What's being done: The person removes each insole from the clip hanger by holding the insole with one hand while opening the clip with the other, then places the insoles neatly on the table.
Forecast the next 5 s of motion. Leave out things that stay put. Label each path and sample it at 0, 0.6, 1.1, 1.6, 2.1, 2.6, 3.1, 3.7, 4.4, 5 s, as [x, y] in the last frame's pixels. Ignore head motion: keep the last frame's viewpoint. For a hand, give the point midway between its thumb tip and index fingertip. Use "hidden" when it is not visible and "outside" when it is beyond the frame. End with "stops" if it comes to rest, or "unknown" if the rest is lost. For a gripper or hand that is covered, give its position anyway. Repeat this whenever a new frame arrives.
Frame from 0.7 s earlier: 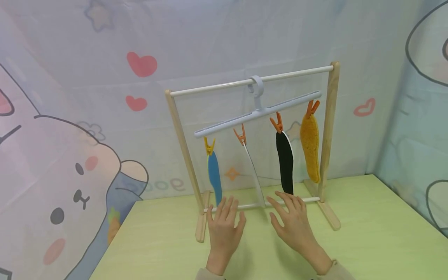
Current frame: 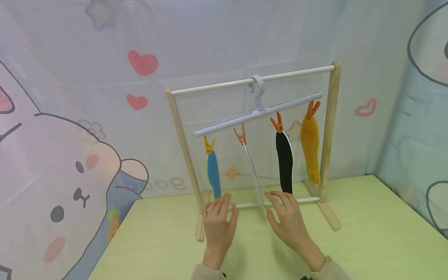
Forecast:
left hand: [230, 195] [226, 192] [220, 189] [215, 186] [213, 183] stops
right hand: [262, 197] [258, 193] [256, 190] [255, 188] [256, 186] [253, 180] [249, 177] [245, 172] [241, 166] [237, 162]

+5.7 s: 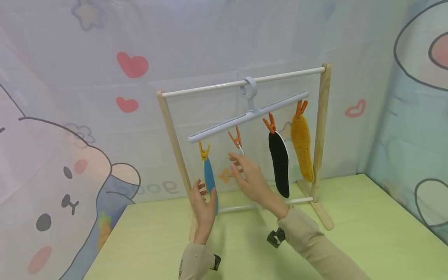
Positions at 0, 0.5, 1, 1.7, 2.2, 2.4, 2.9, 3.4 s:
right hand: [228, 158] [226, 155] [222, 152] [216, 149] [212, 149] [210, 149] [206, 148] [206, 145]

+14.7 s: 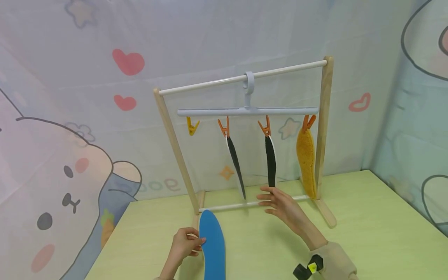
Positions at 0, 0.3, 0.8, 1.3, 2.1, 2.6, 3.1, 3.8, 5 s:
blue insole: [214, 248] [213, 249] [213, 252] [215, 252] [215, 252] [206, 253] stops
left hand: [204, 233] [204, 232] [203, 233] [199, 231] [194, 235] [193, 232] [195, 227] [200, 216] [218, 193]
right hand: [262, 186] [262, 187] [262, 187] [261, 188] [261, 188] [260, 189] [261, 188] [259, 185] [260, 174]

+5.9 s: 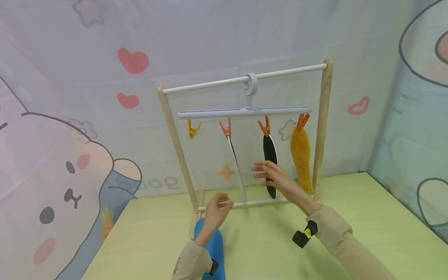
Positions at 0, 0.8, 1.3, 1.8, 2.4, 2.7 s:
left hand: [229, 195] [238, 198] [240, 196] [241, 194] [241, 191] [242, 190]
right hand: [254, 163] [252, 153] [249, 146] [245, 138] [238, 133] [235, 131]

